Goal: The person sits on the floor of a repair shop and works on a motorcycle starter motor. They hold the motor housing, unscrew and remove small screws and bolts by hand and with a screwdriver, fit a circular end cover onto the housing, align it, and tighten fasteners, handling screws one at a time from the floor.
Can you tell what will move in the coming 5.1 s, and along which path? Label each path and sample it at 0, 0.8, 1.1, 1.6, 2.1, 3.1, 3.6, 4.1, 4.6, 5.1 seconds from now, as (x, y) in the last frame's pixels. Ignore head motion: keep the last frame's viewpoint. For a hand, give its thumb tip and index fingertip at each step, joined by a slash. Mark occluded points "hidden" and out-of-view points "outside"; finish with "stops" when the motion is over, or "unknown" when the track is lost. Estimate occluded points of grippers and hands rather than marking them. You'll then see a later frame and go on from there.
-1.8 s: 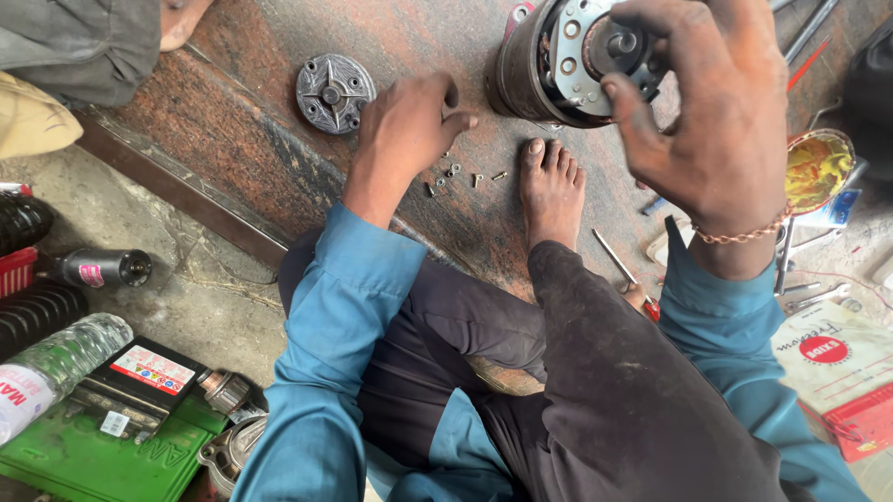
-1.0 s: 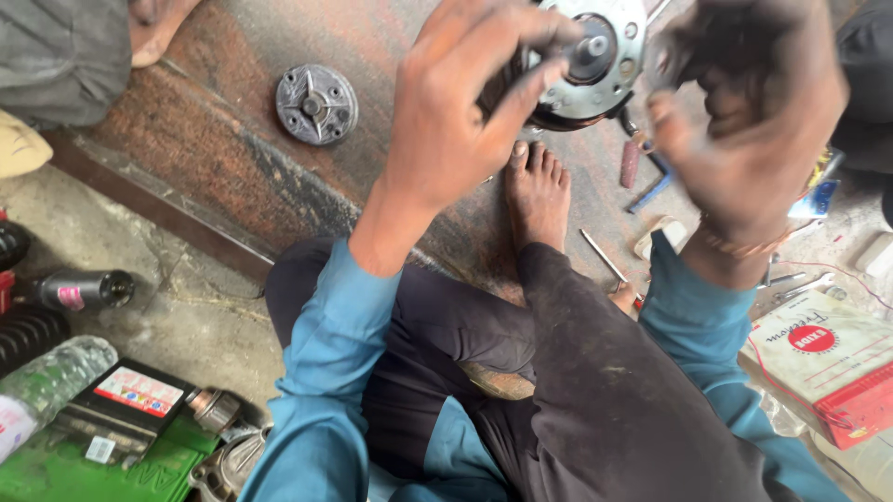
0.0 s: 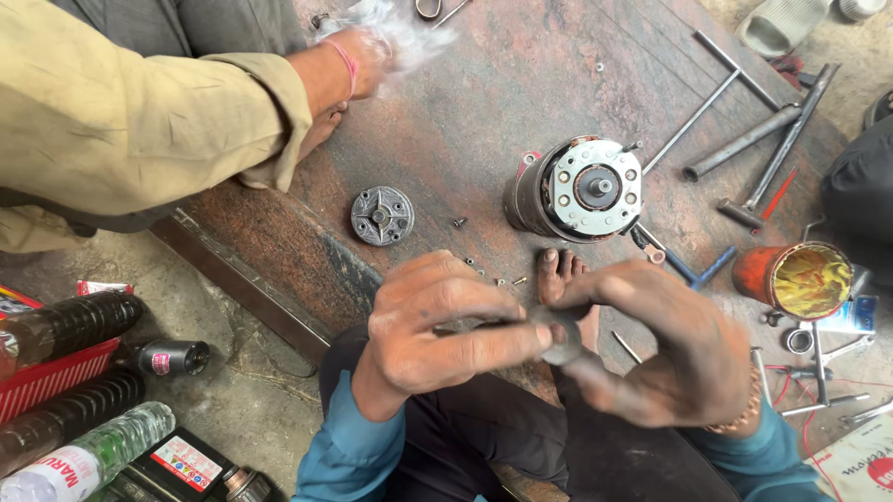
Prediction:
thin metal washer: (558, 339) (540, 271) (532, 270) (507, 246) (547, 271) (614, 229) (602, 194) stops
left hand: (534, 339)/(543, 332) (526, 286)/(508, 269) (518, 280)/(505, 262) (495, 253)/(482, 241) (530, 274)/(522, 254) (546, 289)/(548, 245) (520, 255)/(521, 228) (497, 225)/(497, 207) (399, 241)/(378, 183) (411, 247)/(397, 189)
right hand: (567, 357)/(612, 270) (561, 283)/(610, 244) (591, 281)/(640, 256) (614, 330)/(658, 295) (612, 294)/(612, 248) (595, 256)/(629, 201) (609, 217)/(634, 170) (600, 210)/(591, 191) (656, 348)/(642, 332) (531, 305)/(536, 295)

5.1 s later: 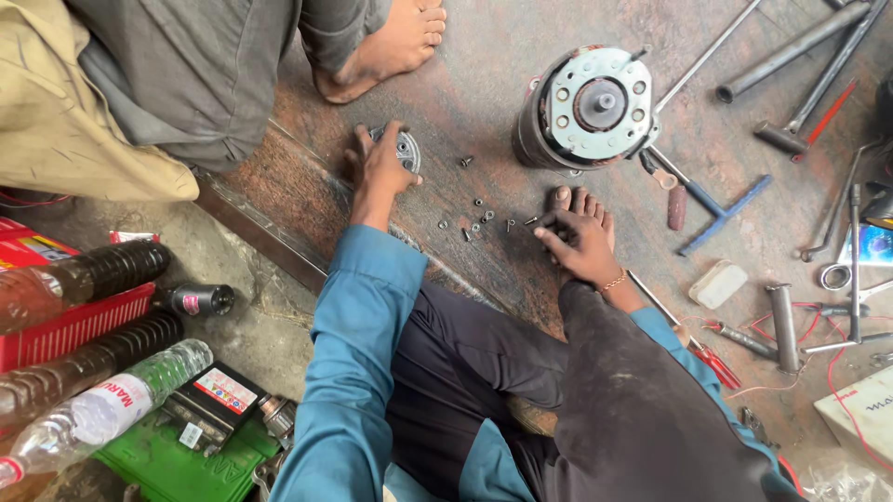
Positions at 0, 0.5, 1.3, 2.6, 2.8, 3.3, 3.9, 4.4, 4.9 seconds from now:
round ribbed metal end cover: (392, 152) (534, 224) (606, 228) (859, 193) (796, 181) (684, 103) (634, 93) (624, 96) (624, 92)
left hand: (420, 185)/(403, 124) (536, 267)/(506, 152) (452, 230)/(432, 176) (516, 252)/(503, 236) (504, 218)/(486, 209) (601, 198)/(575, 51) (622, 172)/(532, 81) (606, 171)/(534, 85) (594, 168)/(525, 84)
right hand: (543, 239)/(549, 230) (548, 264)/(557, 195) (647, 248)/(613, 195) (892, 266)/(844, 162) (755, 244)/(828, 143) (631, 220)/(800, 94) (699, 131)/(713, 24) (672, 143)/(697, 33) unknown

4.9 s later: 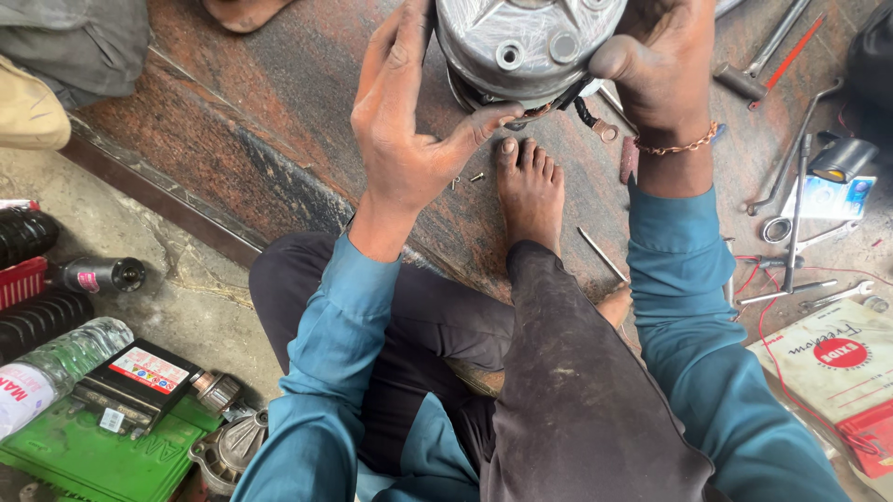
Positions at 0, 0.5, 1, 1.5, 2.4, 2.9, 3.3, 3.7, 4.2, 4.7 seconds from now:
round ribbed metal end cover: (529, 21) (531, 23) (536, 41) (533, 40) (530, 36) stops
blue-handled T socket wrench: (615, 107) (615, 107) (615, 107) (615, 107) (615, 107) (615, 107) (615, 107) (615, 107) (644, 137) (753, 137)
left hand: (513, 118)/(421, 9) (514, 118)/(426, 9) (519, 151)/(439, 11) (515, 157)/outside (518, 148)/(441, 3) (528, 146)/outside (528, 140)/outside (526, 146)/outside stops

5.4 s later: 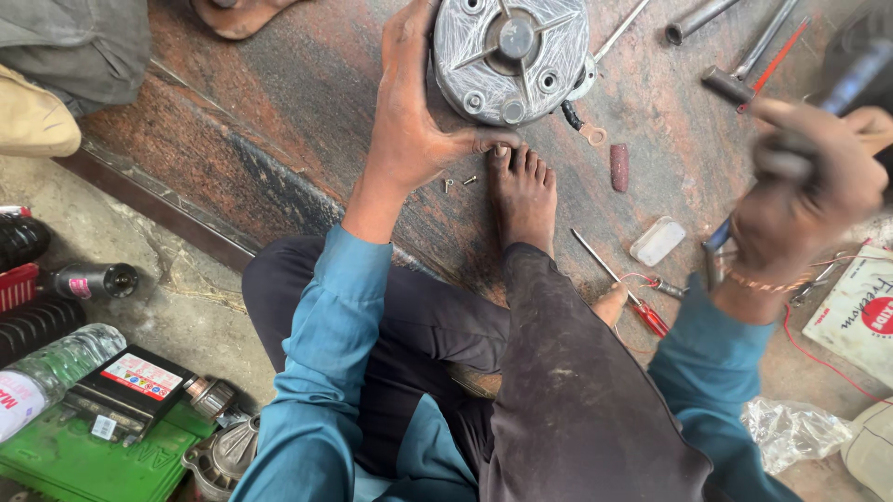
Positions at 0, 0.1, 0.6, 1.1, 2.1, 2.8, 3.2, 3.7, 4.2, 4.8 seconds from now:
round ribbed metal end cover: (511, 45) (509, 44) (513, 42) (513, 44) (518, 52) (519, 64) (518, 63) stops
blue-handled T socket wrench: (795, 160) (665, 87) (732, 65) (655, 152) (636, 108) stops
small metal nut: hidden hidden hidden hidden hidden hidden (667, 71) (475, 113) stops
left hand: (512, 148)/(433, 6) (516, 148)/(432, 6) (519, 146)/(436, 5) (541, 138)/outside (532, 156)/outside (534, 161)/outside (535, 160)/outside (528, 158)/outside (528, 158)/outside (531, 149)/outside
right hand: (763, 134)/(760, 114) (749, 125)/(757, 95) (781, 127)/(775, 99) (672, 189)/(683, 173) (579, 101)/(579, 75) (533, 106)/(539, 77) (659, 84)/(678, 77) (483, 130)/(487, 93) (484, 138)/(484, 109) (486, 131)/(495, 105)

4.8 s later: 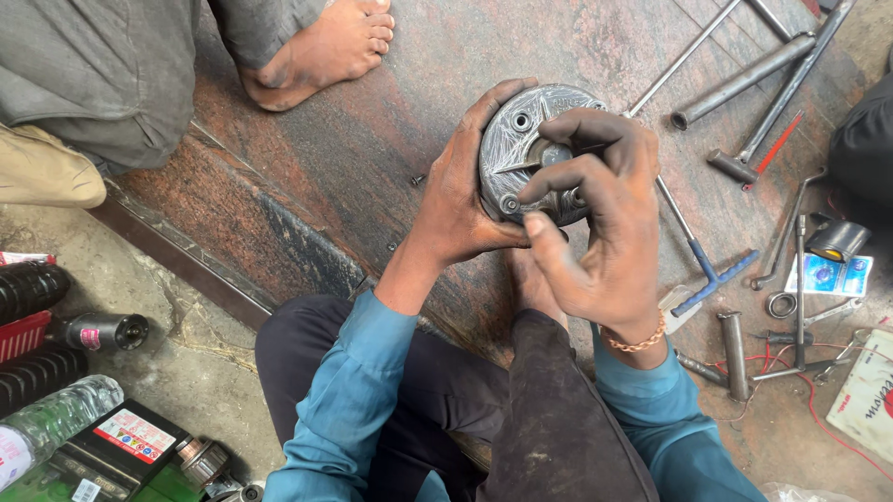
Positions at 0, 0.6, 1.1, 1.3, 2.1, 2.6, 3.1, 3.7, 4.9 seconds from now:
left hand: (561, 233)/(504, 95) (542, 232)/(479, 107) (505, 214)/(508, 202) (494, 207)/(498, 214) (514, 216)/(493, 197) (519, 224)/(505, 200) (506, 211)/(506, 212) (510, 224)/(486, 227) (520, 230)/(487, 182)
right hand: (523, 220)/(533, 197) (509, 241)/(501, 174) (507, 233)/(528, 217) (499, 234)/(535, 212) (494, 236)/(523, 211) (500, 243)/(517, 222) (505, 235)/(526, 202) (518, 236)/(525, 199) (502, 234)/(546, 192)

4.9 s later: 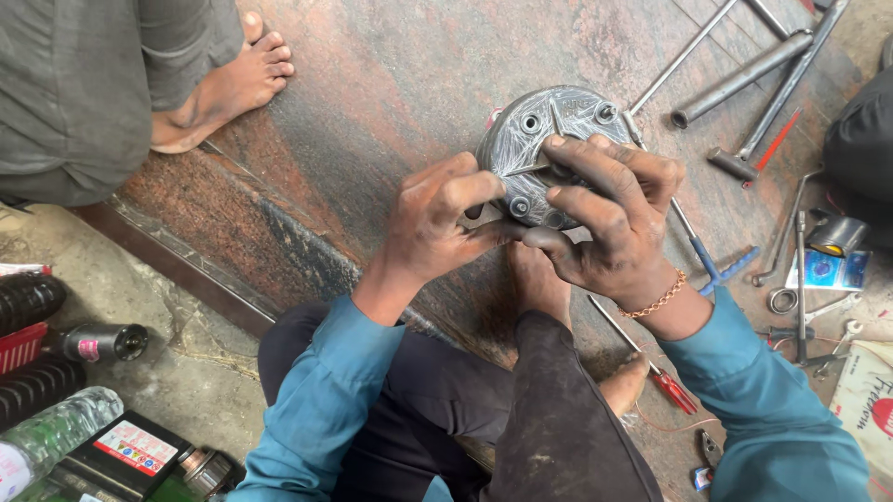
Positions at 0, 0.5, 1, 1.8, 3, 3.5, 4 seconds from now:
left hand: (528, 230)/(496, 183) (523, 226)/(513, 188) (431, 221)/(409, 173) (394, 236)/(380, 210) (407, 230)/(392, 196) (401, 235)/(389, 217) (429, 336)/(423, 305)
right hand: (510, 235)/(554, 193) (523, 246)/(531, 224) (533, 230)/(527, 222) (477, 255)/(475, 237) (445, 250)/(434, 225) (510, 265)/(516, 227) (547, 370)/(550, 365)

